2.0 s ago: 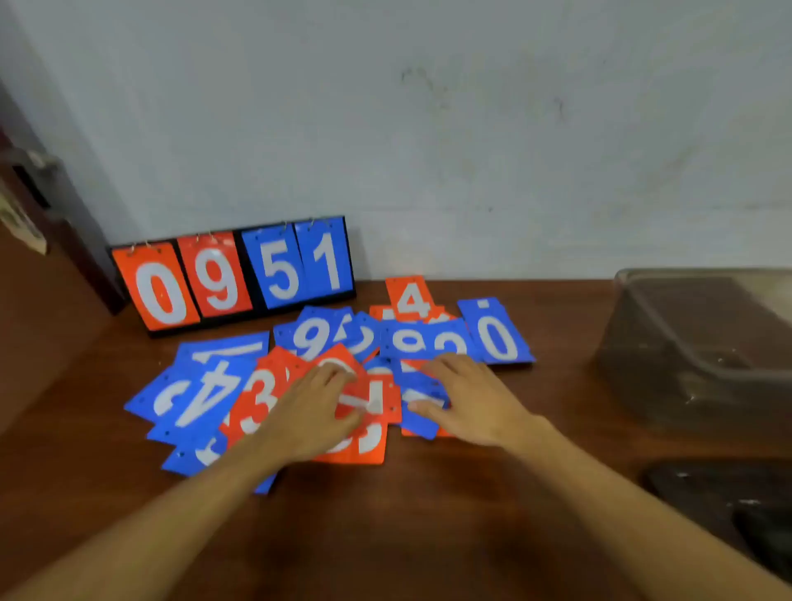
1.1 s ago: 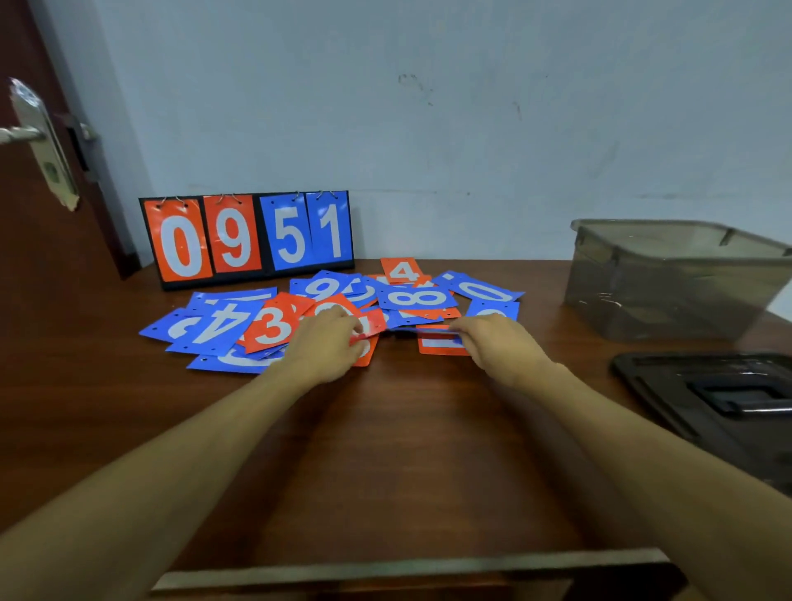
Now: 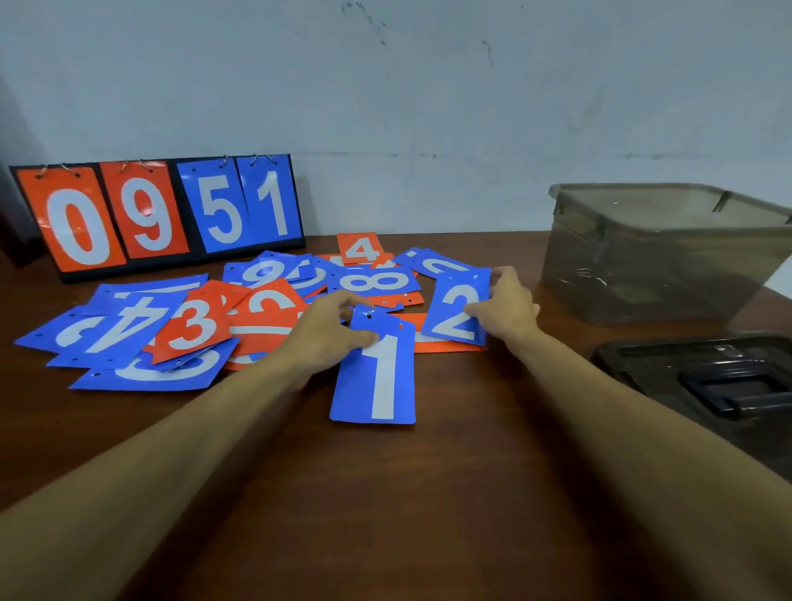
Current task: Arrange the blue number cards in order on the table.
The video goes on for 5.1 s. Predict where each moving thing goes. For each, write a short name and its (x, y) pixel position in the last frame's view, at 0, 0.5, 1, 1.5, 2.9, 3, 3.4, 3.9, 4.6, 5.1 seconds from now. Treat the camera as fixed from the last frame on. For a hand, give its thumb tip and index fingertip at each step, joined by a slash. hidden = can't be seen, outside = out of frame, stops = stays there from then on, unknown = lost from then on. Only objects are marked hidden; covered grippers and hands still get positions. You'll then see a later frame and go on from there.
blue number 1 card: (376, 368) (247, 446) (30, 526) outside outside stops
blue number 2 card: (457, 306) (359, 389) (124, 504) outside outside stops
red number 3 card: (192, 323) (192, 323) (192, 323) (192, 323) (192, 323) (218, 313) (267, 323) (336, 337) (310, 333) (262, 353)
red number 2 card: hidden hidden hidden hidden hidden hidden hidden hidden (288, 408) (300, 384)
blue number 0 card: (155, 369) (155, 369) (155, 369) (155, 369) (182, 346) (217, 330) (324, 282) (338, 363) (350, 362) (285, 427)
blue number 4 card: (121, 328) (121, 328) (121, 328) (121, 328) (134, 327) (131, 329) (191, 338) (148, 319) stops
left hand: (379, 329)/(370, 301) (262, 392)/(268, 366) (5, 496)/(35, 468) outside (106, 343)/(123, 335) (101, 326)/(114, 329) (192, 349)/(189, 357) (310, 356)/(318, 306) (304, 357)/(302, 334) (240, 381)/(240, 338)
right hand: (468, 303)/(491, 278) (390, 369)/(392, 326) (158, 441)/(178, 401) outside/(25, 434) (218, 341)/(214, 329) (238, 321)/(247, 310) (358, 279)/(349, 271) (388, 322)/(359, 318) (380, 320)/(366, 288) (295, 335)/(310, 319)

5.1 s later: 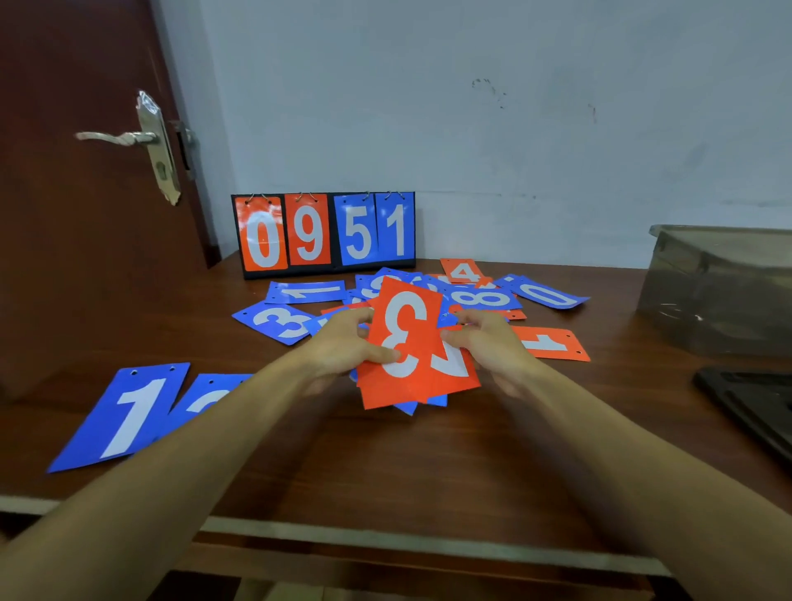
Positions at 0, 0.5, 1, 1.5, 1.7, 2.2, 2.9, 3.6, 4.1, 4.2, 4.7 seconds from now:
red number 3 card: (401, 343) (407, 346) (447, 314) (438, 346) (429, 341) (376, 343) (309, 393) (332, 360) (320, 362) stops
red number 2 card: (439, 366) (410, 389) (381, 347) (391, 367) (378, 369) (314, 361) (225, 306) (252, 300) (280, 320) (299, 302) (248, 319)
blue number 0 card: (427, 397) (378, 414) (369, 308) (396, 311) (384, 310) (332, 305) (215, 277) (242, 274) (265, 289) (263, 320) (182, 304)
left hand: (405, 354)/(399, 325) (390, 356)/(384, 338) (364, 325)/(349, 319) (396, 338)/(375, 318) (395, 332)/(370, 319) (348, 336)/(338, 323) (226, 290)/(217, 286) (250, 285)/(237, 284) (276, 320)/(274, 309) (281, 327)/(277, 308) (196, 310)/(197, 300)
right hand: (437, 328)/(443, 319) (435, 315)/(439, 307) (463, 334)/(462, 320) (426, 378)/(431, 373) (442, 384)/(442, 380) (373, 358)/(401, 371) (318, 356)/(325, 348) (341, 328)/(347, 313) (334, 306)/(336, 299) (351, 307)/(353, 301) (301, 326)/(301, 317)

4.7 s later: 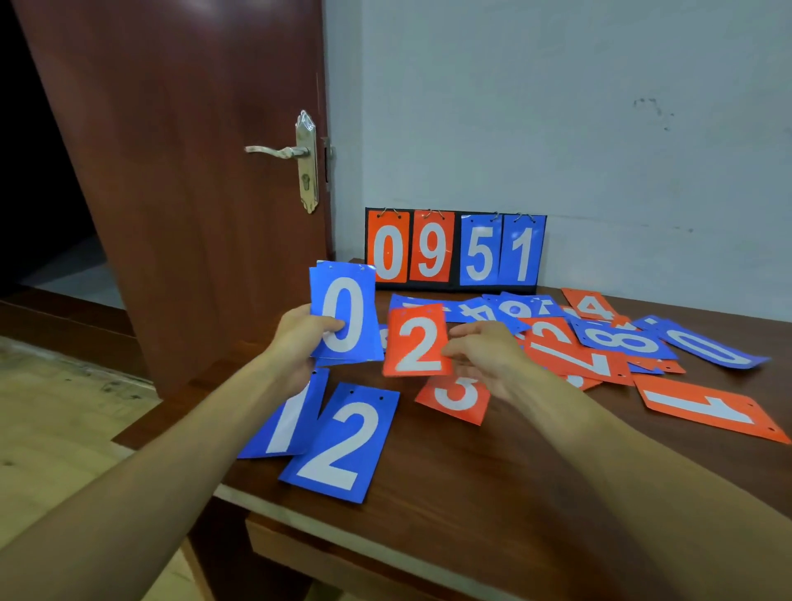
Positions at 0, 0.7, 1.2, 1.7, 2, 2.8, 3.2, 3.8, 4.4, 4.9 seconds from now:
red number 2 card: (417, 341) (396, 362) stops
blue number 0 card: (344, 315) (378, 335) (390, 313) (439, 332) (414, 332) (368, 350) (415, 360) (358, 355) (235, 366) (238, 392)
blue number 0 card: hidden hidden hidden (391, 323) (332, 318) (300, 314) (338, 366) (368, 381) (236, 360) (240, 387)
left hand: (346, 320)/(344, 310) (383, 336)/(375, 328) (391, 318)/(387, 306) (389, 313)/(392, 319) (316, 321)/(327, 323) (324, 333)/(325, 327) (344, 339)/(344, 327) (340, 329)/(350, 337) (220, 358)/(217, 348) (224, 385)/(226, 363)
right hand: (441, 349)/(442, 340) (449, 343)/(431, 331) (427, 292)/(435, 284) (460, 308)/(468, 297) (446, 312)/(445, 306) (387, 315)/(388, 317) (412, 313)/(418, 312) (388, 326)/(401, 303) (276, 341)/(278, 338) (284, 408)/(296, 373)

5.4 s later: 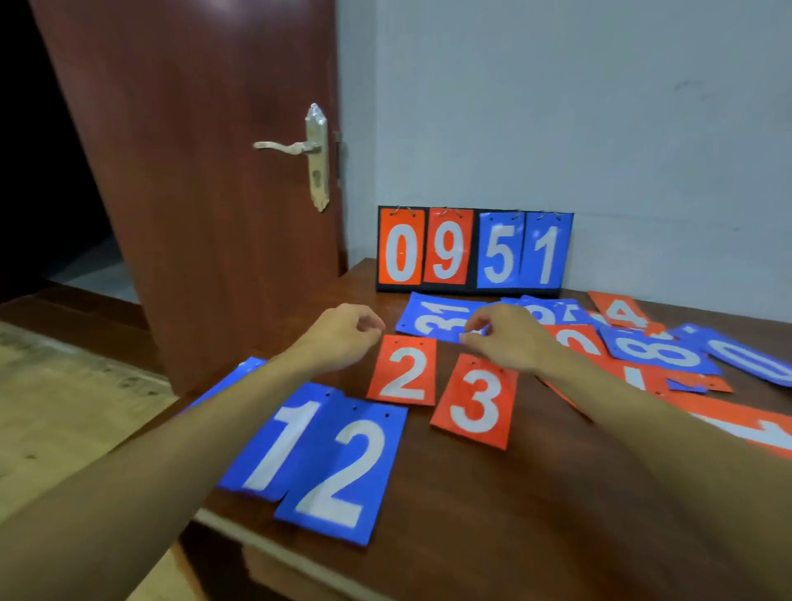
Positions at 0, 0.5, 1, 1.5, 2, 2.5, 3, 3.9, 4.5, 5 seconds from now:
blue number 3 card: (437, 323) (451, 328) (438, 278) (537, 345) (551, 429) (480, 478) (432, 488) stops
blue number 1 card: (443, 309) (454, 307) (439, 262) (511, 333) (474, 410) (363, 358) (364, 383) (299, 417) (262, 409) (262, 409)
blue number 4 card: (504, 322) (504, 318) (516, 313) (519, 319) (522, 325) (522, 325) (522, 325) (522, 325) (522, 325) (534, 327)
red number 7 card: (625, 375) (625, 375) (625, 375) (625, 375) (625, 375) (625, 375) (625, 375) (625, 375) (633, 380) (640, 383)
left hand: (378, 328)/(384, 327) (427, 311)/(420, 289) (420, 251)/(417, 243) (513, 264)/(515, 279) (516, 403)/(498, 384) (359, 350)/(367, 351) (358, 381)/(354, 362) (280, 409)/(288, 389) (495, 333)/(498, 333) (536, 336)/(508, 306)
right hand: (462, 336)/(466, 332) (482, 339)/(488, 318) (503, 313)/(507, 293) (529, 300)/(539, 289) (559, 384)/(563, 358) (496, 419)/(507, 408) (425, 380)/(434, 353) (321, 378)/(330, 368) (546, 345)/(552, 337) (575, 367)/(585, 338)

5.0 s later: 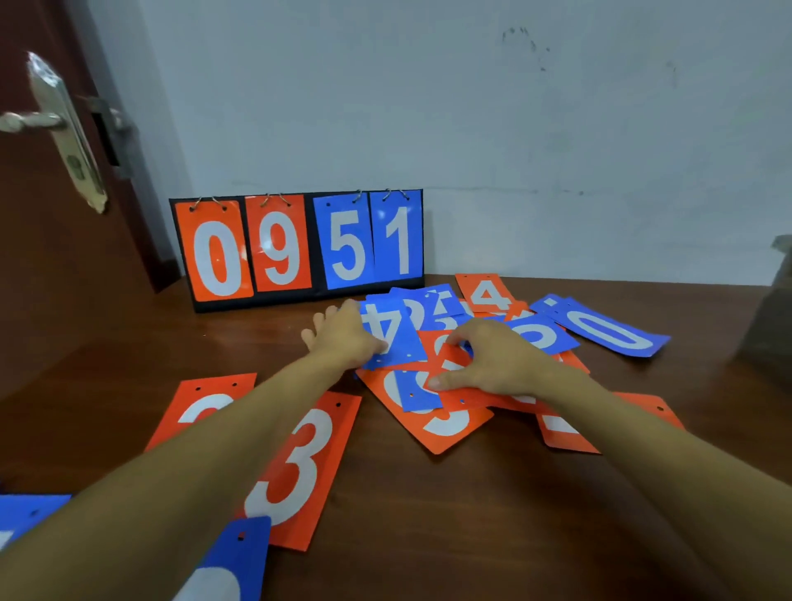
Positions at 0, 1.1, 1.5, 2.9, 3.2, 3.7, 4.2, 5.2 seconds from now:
blue number 4 card: (389, 330) (383, 364) (340, 387) (489, 404) (486, 377) (472, 392) (424, 373) (368, 590)
red number 7 card: (495, 387) (452, 370) (427, 472) (625, 497) (607, 460) (654, 505) (689, 547) (689, 547)
left hand: (390, 342)/(359, 307) (375, 352)/(407, 359) (340, 393)/(347, 392) (506, 398)/(508, 400) (508, 371)/(499, 371) (489, 403)/(488, 398) (427, 418)/(428, 400) outside
right hand: (426, 379)/(443, 336) (509, 347)/(506, 309) (471, 486)/(482, 402) (653, 455)/(648, 431) (620, 419)/(611, 382) (618, 436)/(608, 393) (473, 433)/(472, 393) (352, 575)/(349, 530)

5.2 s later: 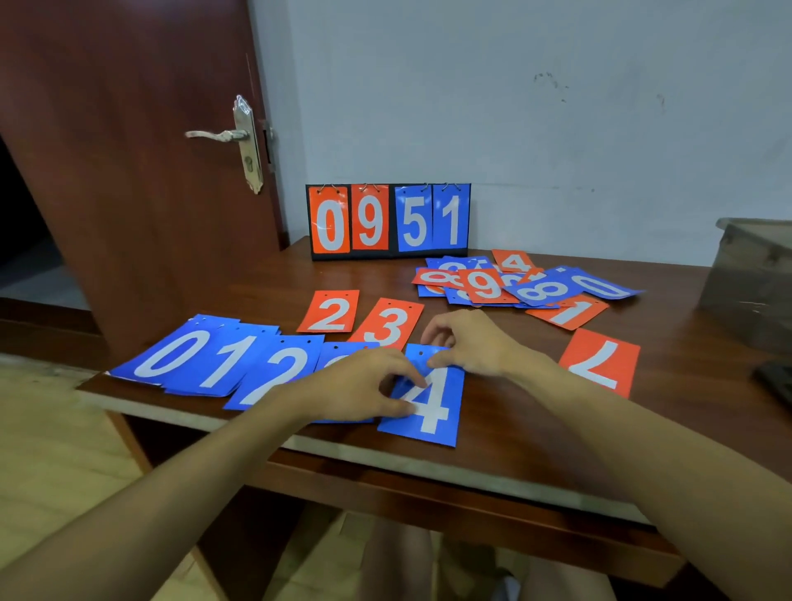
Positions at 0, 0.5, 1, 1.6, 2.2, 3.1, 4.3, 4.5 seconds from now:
blue number 4 card: (426, 394) (404, 404) stops
red number 7 card: (599, 363) (594, 372) (615, 355) (575, 354) stops
blue number 8 card: (543, 291) (543, 291) (543, 291) (540, 289) (531, 284) (522, 282) (529, 299) (546, 321)
left hand: (418, 409)/(428, 387) (526, 375)/(535, 372) (585, 343)/(576, 342) (533, 308)/(543, 305) (504, 299)/(492, 287) (497, 264)/(501, 252) (518, 288)/(508, 282) (531, 301)/(526, 299)
right hand: (423, 362)/(421, 345) (589, 364)/(556, 347) (586, 335)/(607, 338) (541, 303)/(548, 290) (545, 282)/(538, 276) (554, 276)/(553, 256) (547, 291)/(551, 287) (561, 282)/(571, 271)

